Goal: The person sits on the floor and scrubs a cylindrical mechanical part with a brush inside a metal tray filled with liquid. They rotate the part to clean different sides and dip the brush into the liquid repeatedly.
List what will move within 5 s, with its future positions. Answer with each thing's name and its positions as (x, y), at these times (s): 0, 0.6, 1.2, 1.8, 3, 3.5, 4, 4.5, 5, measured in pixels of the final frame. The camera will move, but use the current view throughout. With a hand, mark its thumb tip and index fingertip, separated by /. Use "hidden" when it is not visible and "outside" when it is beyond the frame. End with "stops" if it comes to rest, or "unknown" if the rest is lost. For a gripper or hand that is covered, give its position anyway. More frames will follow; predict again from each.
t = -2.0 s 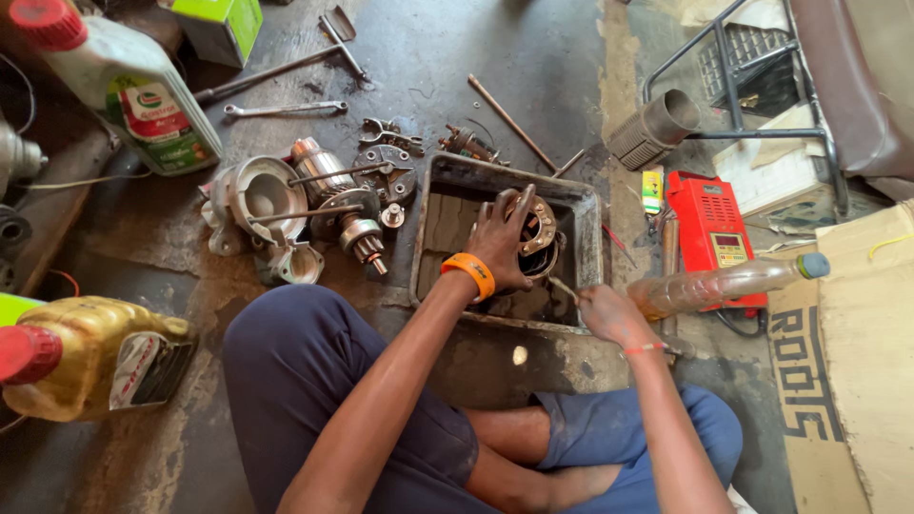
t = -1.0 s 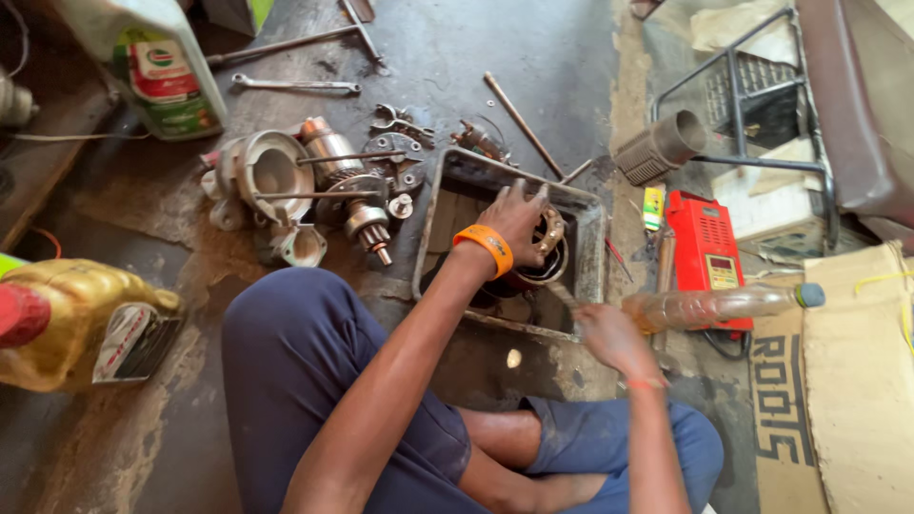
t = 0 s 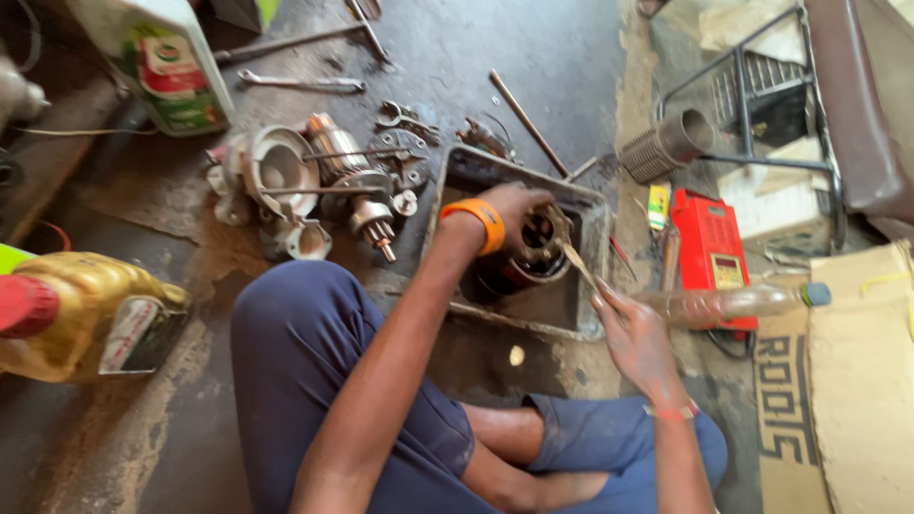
black cylindrical motor housing: (528, 250) (522, 244) (528, 241) (532, 241) (531, 229) (530, 233) (532, 230) (526, 246) (528, 236)
small toothbrush-style cleaning brush: (583, 270) (557, 258) (587, 243) (555, 272) (518, 277) (532, 254) (541, 264) (549, 248) (547, 224)
left hand: (525, 254)/(549, 199) (547, 209)/(542, 193) (524, 194)/(539, 186) (528, 190)/(530, 179) (513, 192)/(513, 192) (518, 191)/(521, 198) (519, 188)/(514, 187) (519, 193)/(509, 197) (517, 191)/(509, 198)
right hand: (593, 295)/(598, 278) (569, 286)/(565, 271) (588, 271)/(584, 257) (562, 290)/(561, 268) (523, 294)/(525, 275) (536, 287)/(538, 262) (539, 287)/(537, 263) (560, 275)/(557, 252) (556, 252)/(545, 257)

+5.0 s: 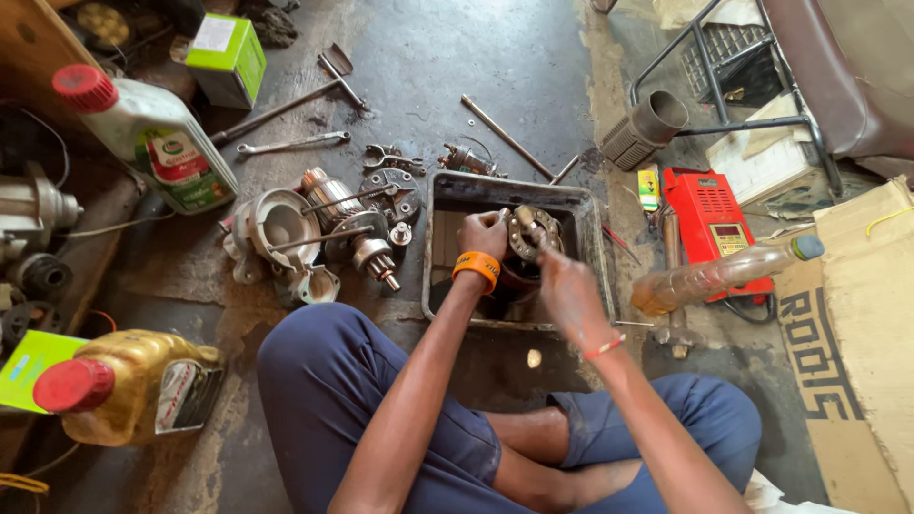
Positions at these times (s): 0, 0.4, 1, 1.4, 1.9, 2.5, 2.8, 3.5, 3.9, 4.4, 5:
black cylindrical motor housing: (526, 248) (527, 248) (532, 248) (519, 242) (541, 254) (546, 241) (544, 241) (533, 240) (535, 248) (537, 240) (536, 248)
small toothbrush-style cleaning brush: (537, 234) (547, 222) (554, 234) (538, 211) (584, 313) (573, 292) (579, 291) (587, 271) (579, 253) (578, 246) (583, 275)
left hand: (506, 209)/(501, 217) (521, 220)/(511, 217) (521, 216)/(510, 211) (519, 215)/(512, 214) (536, 231)/(526, 202) (556, 288)/(547, 197) (560, 278)/(535, 193) (541, 265)/(531, 190) (537, 270)/(532, 193) (539, 265)/(533, 185) (540, 251)/(527, 194)
right hand: (549, 259)/(542, 265) (550, 250)/(545, 243) (556, 251)/(549, 244) (550, 240)/(545, 241) (597, 323)/(592, 318) (593, 310)/(587, 300) (587, 301)/(582, 293) (605, 291)/(603, 290) (598, 272)/(594, 270) (599, 262)/(596, 264) (602, 289)/(602, 298)

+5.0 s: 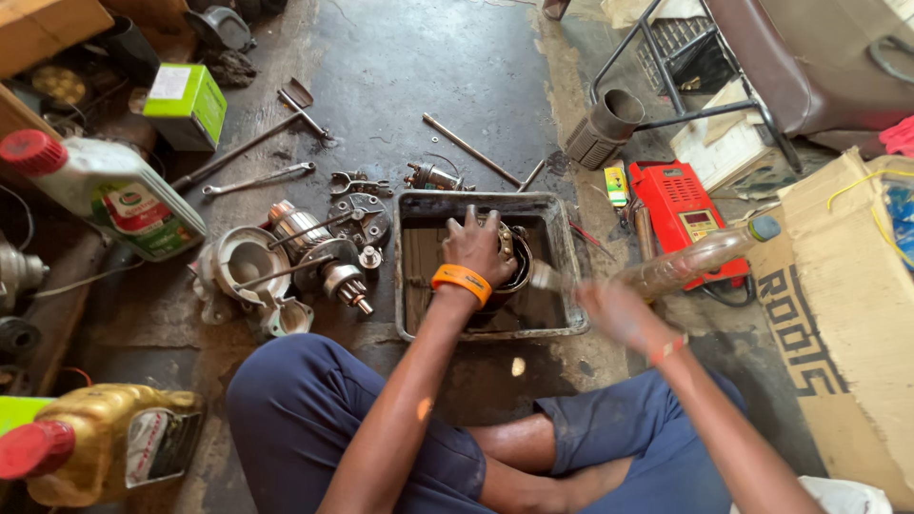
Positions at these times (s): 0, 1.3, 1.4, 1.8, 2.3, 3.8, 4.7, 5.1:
black cylindrical motor housing: (506, 263) (491, 268) (468, 278) (499, 290) (501, 282) (494, 283) stops
small toothbrush-style cleaning brush: (560, 284) (549, 294) (558, 301) (552, 309) (542, 265) (544, 300) (500, 317) (521, 319)
left hand: (510, 266)/(490, 210) (515, 285)/(496, 225) (524, 280)/(472, 227) (488, 313)/(520, 253) (504, 305)/(501, 240) (504, 314)/(502, 249) (516, 291)/(490, 252) (511, 294)/(485, 259)
right hand: (580, 297)/(582, 306) (564, 316)/(559, 299) (572, 320)/(567, 305) (567, 320)/(559, 312) (564, 283)/(557, 271) (567, 325)/(561, 313) (508, 335)/(506, 332) (523, 341)/(523, 339)

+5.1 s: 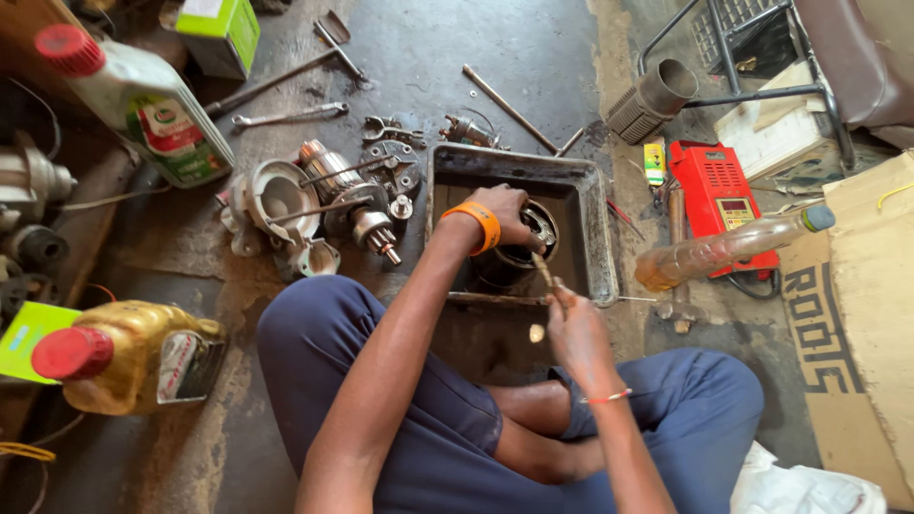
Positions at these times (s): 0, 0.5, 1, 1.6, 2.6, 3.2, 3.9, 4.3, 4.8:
small toothbrush-style cleaning brush: (547, 276) (521, 276) (503, 293) (536, 285) (572, 277) (565, 270) (578, 247) (544, 217) (545, 226)
left hand: (540, 250)/(515, 214) (542, 250)/(521, 210) (543, 250)/(521, 208) (543, 250)/(521, 210) (544, 251)/(525, 208) (536, 260)/(527, 203) (522, 257)/(533, 204) (478, 213)/(474, 194) (476, 211)/(477, 202)
right hand: (547, 297)/(546, 296) (532, 305)/(527, 296) (504, 312)/(500, 297) (530, 303)/(529, 299) (578, 298)/(580, 285) (567, 291)/(569, 278) (583, 264)/(584, 252) (560, 234)/(553, 218) (563, 245)/(555, 231)

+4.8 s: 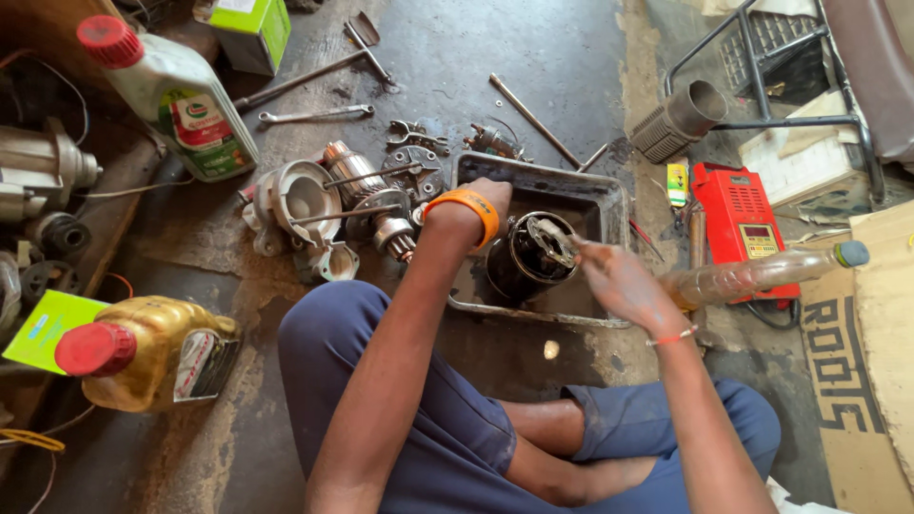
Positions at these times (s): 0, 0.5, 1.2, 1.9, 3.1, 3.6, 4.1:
small toothbrush-style cleaning brush: (563, 237) (573, 279) (552, 267) (564, 268) (577, 280) (573, 268) (602, 316)
left hand: (492, 218)/(494, 209) (527, 251)/(509, 216) (517, 270)/(519, 220) (515, 269)/(526, 215) (514, 270)/(530, 222) (519, 270)/(533, 222) (556, 243)/(530, 217)
right hand: (580, 258)/(573, 242) (592, 309)/(584, 281) (562, 276)/(555, 272) (580, 300)/(575, 297) (589, 306)/(581, 296) (588, 297)/(580, 288) (612, 342)/(605, 327)

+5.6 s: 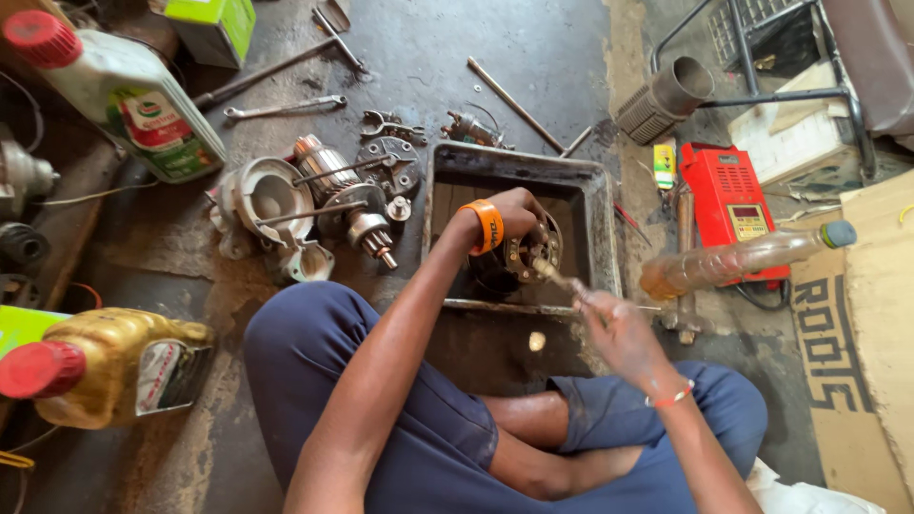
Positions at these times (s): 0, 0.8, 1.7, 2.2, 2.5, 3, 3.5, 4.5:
small toothbrush-style cleaning brush: (564, 281) (555, 270) (582, 313) (558, 270) (580, 278) (549, 267) (560, 271) (548, 276)
left hand: (540, 234)/(544, 230) (534, 225)/(540, 229) (553, 218)/(552, 209) (537, 221)/(522, 206) (529, 236)/(523, 228) (533, 229)/(532, 226) (544, 239)/(543, 234) (530, 268)/(550, 234)
right hand: (580, 304)/(573, 302) (567, 298)/(564, 291) (591, 339)/(586, 320) (574, 289)/(570, 284) (592, 312)/(585, 288) (561, 300)/(559, 300) (586, 293)/(580, 293) (577, 302)/(578, 314)

